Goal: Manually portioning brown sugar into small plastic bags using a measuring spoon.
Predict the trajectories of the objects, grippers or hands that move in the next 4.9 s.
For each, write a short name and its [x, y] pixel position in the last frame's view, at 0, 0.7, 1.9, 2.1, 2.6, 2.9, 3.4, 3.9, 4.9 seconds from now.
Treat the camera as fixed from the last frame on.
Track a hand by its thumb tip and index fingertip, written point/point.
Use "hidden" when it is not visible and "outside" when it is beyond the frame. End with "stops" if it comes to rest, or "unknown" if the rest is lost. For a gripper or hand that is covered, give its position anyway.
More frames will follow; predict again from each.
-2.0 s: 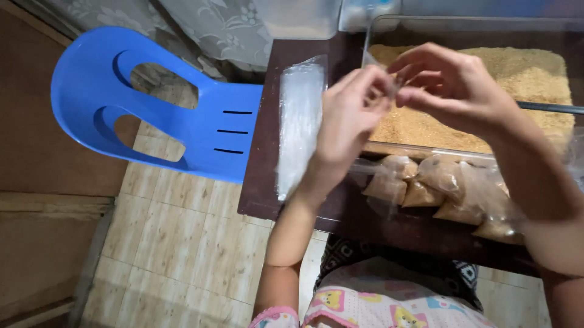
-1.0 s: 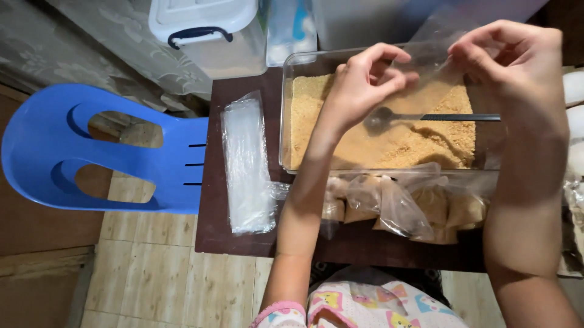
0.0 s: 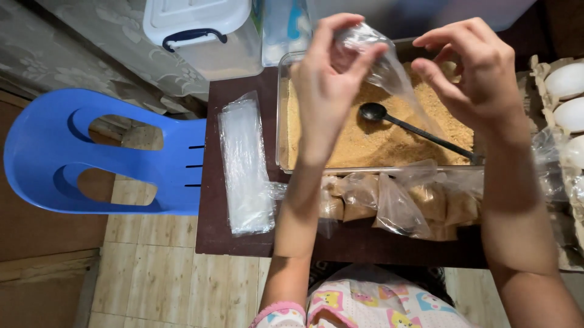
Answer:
small clear plastic bag: [388, 68] [418, 81] [395, 70] [375, 100] [377, 106] [362, 99] [365, 99] [365, 98] [358, 93]
black long-handled measuring spoon: [420, 133] [420, 133] [420, 133] [420, 133] [420, 133] [420, 133] [423, 130] [413, 122] [449, 75]
left hand: [384, 50]/[358, 21] [407, 58]/[398, 39] [405, 88]/[396, 60] [410, 76]/[392, 84] [375, 79]/[389, 82] [341, 81]/[359, 72] [350, 80]/[364, 71] [353, 77]/[364, 73] [340, 75]/[352, 69]
right hand: [415, 59]/[420, 43] [426, 63]/[452, 25] [408, 77]/[403, 80] [394, 88]/[392, 82] [401, 91]/[389, 89] [440, 113]/[431, 112] [443, 141]/[444, 138] [435, 138]/[445, 126] [471, 42]/[478, 44]

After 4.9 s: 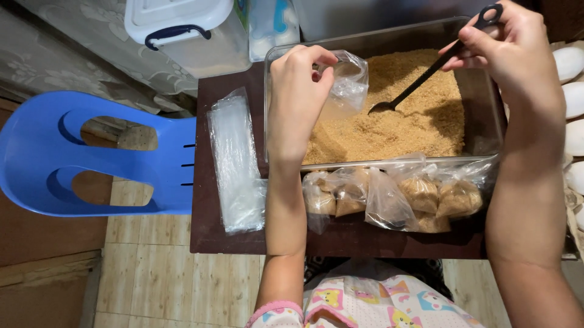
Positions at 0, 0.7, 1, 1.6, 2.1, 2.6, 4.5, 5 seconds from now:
small clear plastic bag: [346, 87] [344, 87] [345, 87] [345, 86] [342, 79] [374, 97] [364, 71] [349, 64]
black long-handled measuring spoon: [436, 66] [450, 50] [451, 48] [452, 43] [451, 37] [458, 35] [488, 17] [423, 68]
left hand: [327, 69]/[339, 63] [326, 70]/[336, 62] [325, 70]/[336, 63] [327, 65]/[336, 61] [324, 65]/[332, 48] [354, 84]/[367, 70] [346, 70]/[358, 45] [333, 66]/[342, 39]
right hand: [462, 29]/[469, 31] [504, 12]/[510, 10] [506, 14]/[509, 12] [508, 11]/[512, 10] [513, 6]/[512, 2] outside/[525, 5] [567, 39]/[553, 38] [457, 31]/[466, 28]

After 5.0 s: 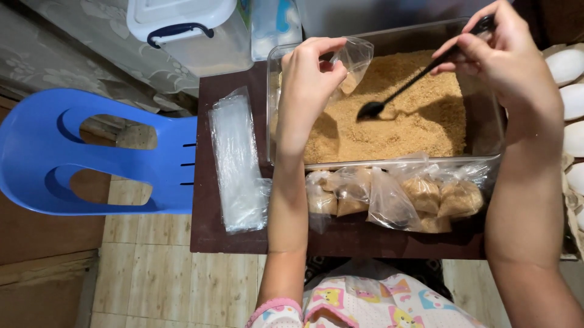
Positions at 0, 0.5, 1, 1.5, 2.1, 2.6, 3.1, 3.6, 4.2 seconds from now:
black long-handled measuring spoon: [426, 70] [432, 76] [448, 56] [447, 51] [418, 85] [442, 54] [444, 47] [455, 28] [448, 39]
right hand: [460, 34]/[470, 31] [469, 33]/[474, 27] [501, 17]/[506, 17] [505, 16]/[509, 16] [448, 43]/[454, 41] [500, 18]/[505, 14] [502, 18]/[504, 17] [511, 17]/[512, 15] [509, 15]/[512, 16]

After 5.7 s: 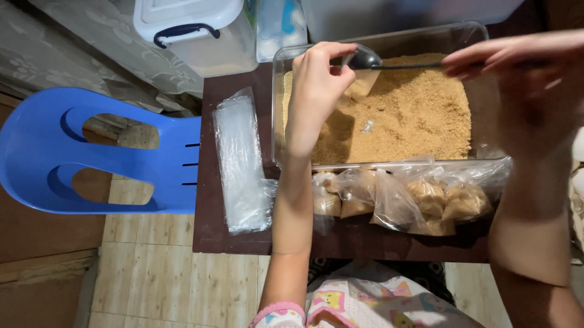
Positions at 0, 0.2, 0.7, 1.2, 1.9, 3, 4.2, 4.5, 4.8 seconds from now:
small clear plastic bag: [362, 77] [355, 79] [335, 71] [339, 70] [334, 70] [338, 73] [344, 76] [359, 86] [361, 84]
black long-handled measuring spoon: [438, 65] [464, 35] [420, 75] [406, 106] [427, 68] [452, 59] [459, 56] [452, 47] [456, 40]
left hand: [343, 71]/[356, 46] [336, 71]/[349, 48] [318, 64]/[325, 42] [321, 65]/[329, 42] [314, 66]/[323, 42] [320, 68]/[329, 45] [326, 72]/[336, 49] [344, 78]/[354, 53] [345, 77]/[356, 51]
right hand: [575, 60]/[485, 72] outside/[545, 11] [463, 49]/[470, 47] [440, 76]/[437, 73] [488, 37]/[485, 31] [517, 45]/[518, 38] [531, 40]/[535, 32] [544, 19]/[512, 27] [573, 53]/[526, 35]

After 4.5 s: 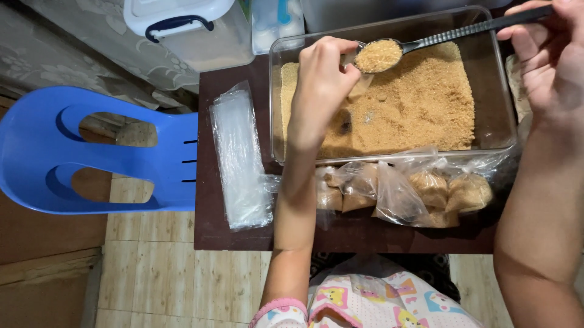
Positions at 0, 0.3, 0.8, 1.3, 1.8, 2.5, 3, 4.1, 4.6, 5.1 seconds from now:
small clear plastic bag: [360, 77] [362, 75] [362, 88] [382, 95] [380, 94] [378, 91] [380, 99] stops
black long-handled measuring spoon: [456, 34] [461, 26] [474, 35] [477, 40] stops
left hand: [345, 69]/[355, 43] [345, 68]/[357, 40] [349, 69]/[364, 66] [395, 64]/[391, 58] [389, 65]/[390, 57] [387, 52]/[389, 50] [385, 71]/[398, 58] [381, 69]/[392, 63] [388, 69]/[394, 63] [382, 69]/[389, 62]
right hand: [554, 2]/[519, 10] outside/[534, 19] [564, 15]/[564, 13] [565, 25]/[562, 22] stops

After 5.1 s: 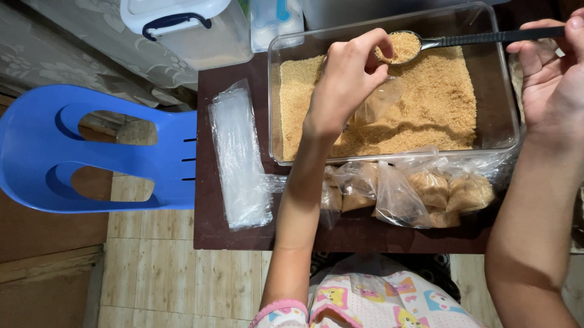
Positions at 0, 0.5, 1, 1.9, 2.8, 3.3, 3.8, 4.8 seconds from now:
small clear plastic bag: [378, 99] [379, 100] [378, 100] [378, 100] [378, 101] [379, 101] [379, 94] [356, 106]
left hand: [382, 68]/[390, 60] [384, 69]/[391, 65] [382, 71]/[391, 66] [385, 71]/[392, 65] [384, 73]/[390, 67] [382, 71]/[391, 70] [388, 49]/[394, 50] [362, 63]/[371, 63]
right hand: [571, 19]/[568, 19] [570, 20]/[569, 19] [570, 20]/[568, 18] [570, 21]/[568, 20] [570, 20]/[568, 18] [571, 20]/[569, 19] [573, 21]/[574, 21] [559, 21]/[560, 21]

